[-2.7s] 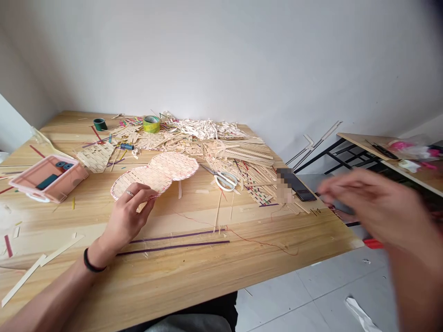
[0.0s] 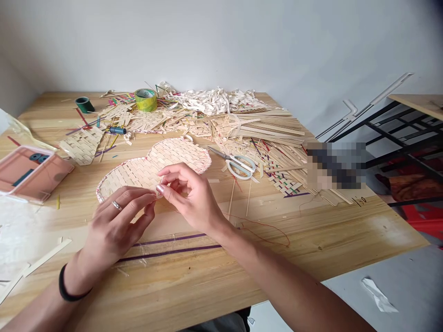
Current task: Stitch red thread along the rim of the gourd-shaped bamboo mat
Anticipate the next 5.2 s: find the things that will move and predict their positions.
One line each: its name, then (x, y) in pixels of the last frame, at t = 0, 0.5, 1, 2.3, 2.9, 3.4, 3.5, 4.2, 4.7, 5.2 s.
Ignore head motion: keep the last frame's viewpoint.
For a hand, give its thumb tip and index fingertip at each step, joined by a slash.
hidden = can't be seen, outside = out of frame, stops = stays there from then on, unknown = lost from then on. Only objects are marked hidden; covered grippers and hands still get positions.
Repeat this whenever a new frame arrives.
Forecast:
gourd-shaped woven bamboo mat: (154, 167) (155, 167) (154, 167) (153, 164) (141, 161) (148, 173) (147, 171) (150, 162) (155, 158) (153, 160)
red thread: (274, 229) (274, 229) (276, 229) (275, 230) (225, 229) (239, 216) (240, 217) (198, 235) (179, 224) (190, 229)
sewing needle: (158, 185) (157, 185) (156, 188) (151, 194) (186, 186) (279, 206) (277, 206) (228, 203) (133, 187) (187, 186)
left hand: (152, 203)/(159, 201) (151, 203)/(158, 203) (150, 201)/(157, 203) (143, 196)/(150, 196) (129, 190)/(133, 192) (146, 203)/(151, 209) (142, 201)/(146, 208) (125, 193)/(130, 193) (119, 189)/(122, 189) (117, 189)/(119, 189)
right hand: (158, 188)/(158, 178) (159, 188)/(157, 179) (158, 190)/(155, 182) (149, 201)/(146, 200) (189, 191)/(191, 197) (281, 210)/(279, 210) (275, 211)/(275, 212) (228, 224)/(226, 207) (130, 208)/(128, 197) (188, 186)/(187, 187)

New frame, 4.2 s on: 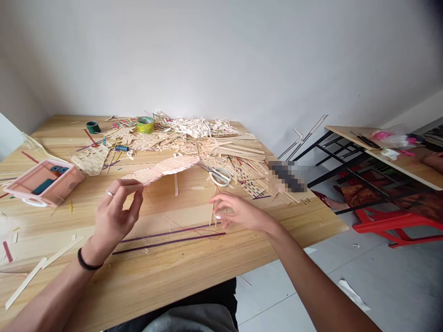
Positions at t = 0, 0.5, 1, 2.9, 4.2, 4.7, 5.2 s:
red thread: (190, 228) (175, 221) (185, 221) hidden (226, 213) stops
sewing needle: (212, 202) (139, 192) (182, 189) hidden (163, 186) stops
left hand: (139, 192)/(144, 191) (136, 189)/(140, 187) (135, 189)/(138, 187) (143, 192)/(145, 188) (153, 198)/(158, 197) stops
right hand: (212, 216)/(211, 206) (137, 209)/(134, 200) (183, 188)/(181, 191) unknown

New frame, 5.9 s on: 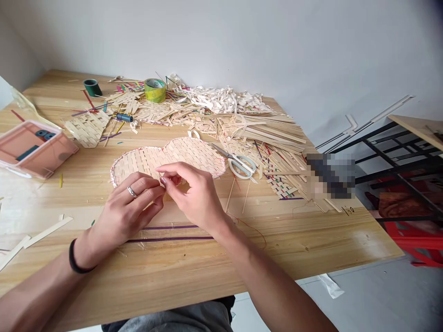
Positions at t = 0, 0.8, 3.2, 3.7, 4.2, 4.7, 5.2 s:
gourd-shaped woven bamboo mat: (166, 160) (164, 157) (141, 152) (145, 155) (148, 153) (143, 150) (153, 153)
red thread: (255, 230) (257, 230) hidden hidden (264, 241) (208, 220) (266, 231)
sewing needle: (160, 177) (164, 178) hidden hidden outside (170, 169) (166, 175)
left hand: (160, 195)/(167, 196) (152, 185)/(158, 187) (131, 175)/(138, 180) (141, 179)/(147, 180) (145, 179)/(152, 179) (143, 178)/(150, 175) (151, 182)/(156, 180)
right hand: (165, 178)/(155, 176) (182, 180)/(168, 185) unknown

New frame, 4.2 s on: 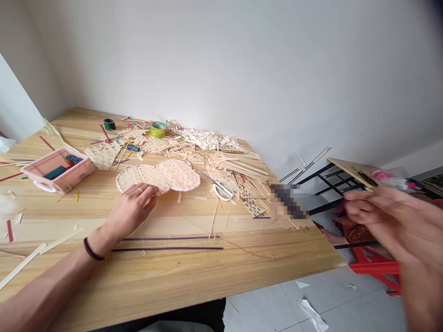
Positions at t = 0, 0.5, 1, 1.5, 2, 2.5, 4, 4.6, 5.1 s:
gourd-shaped woven bamboo mat: (159, 176) (155, 174) (161, 176) (165, 179) (168, 178) (170, 180) (169, 181) (165, 182) (165, 180)
red thread: (242, 249) (201, 226) (240, 235) (248, 241) (246, 237) (246, 236) (248, 235) (245, 236) (244, 236)
sewing needle: (345, 196) (174, 188) (169, 193) (166, 190) (173, 191) (174, 191) (171, 190) (167, 196) (165, 197)
left hand: (154, 195)/(159, 195) (152, 195)/(158, 193) (159, 198)/(162, 196) (154, 193)/(159, 191) (159, 198)/(166, 195) (161, 200)/(170, 198) (164, 197)/(168, 215) (167, 198)/(164, 208) (169, 200)/(168, 210)
right hand: (366, 176)/(361, 208) (176, 189)/(174, 192) (172, 193)/(168, 196) (170, 192)/(166, 194) (176, 191)/(175, 193) (179, 190)/(175, 197) (174, 189)/(172, 193) (167, 194)/(169, 199) (166, 195)/(167, 202)

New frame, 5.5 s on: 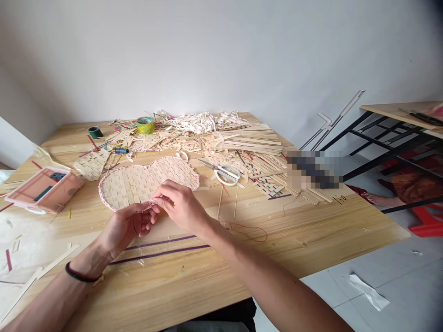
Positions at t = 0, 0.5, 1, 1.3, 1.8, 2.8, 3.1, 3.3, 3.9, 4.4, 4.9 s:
left hand: (154, 204)/(158, 214) (155, 205)/(155, 213) (155, 201)/(153, 211) (153, 202)/(149, 211) (152, 203)/(147, 214) (154, 205)/(148, 217) (152, 204)/(146, 217) (153, 203)/(144, 218) (152, 204)/(140, 222) stops

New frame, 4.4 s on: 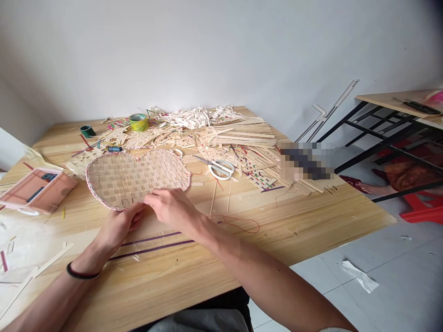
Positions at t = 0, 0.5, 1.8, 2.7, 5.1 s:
gourd-shaped woven bamboo mat: (137, 177) (136, 178) (123, 173) (109, 168) (96, 167)
red thread: (244, 219) (243, 221) (232, 221) (198, 215) hidden
sewing needle: (144, 201) (144, 202) (140, 196) (188, 160) hidden
left hand: (146, 202)/(132, 216) (146, 202)/(131, 218) (133, 197)/(127, 201) (126, 190)/(121, 187) (118, 189)/(119, 188)
right hand: (150, 202)/(148, 206) (145, 200)/(149, 205) (140, 198)/(139, 202) (186, 160)/(187, 164) unknown

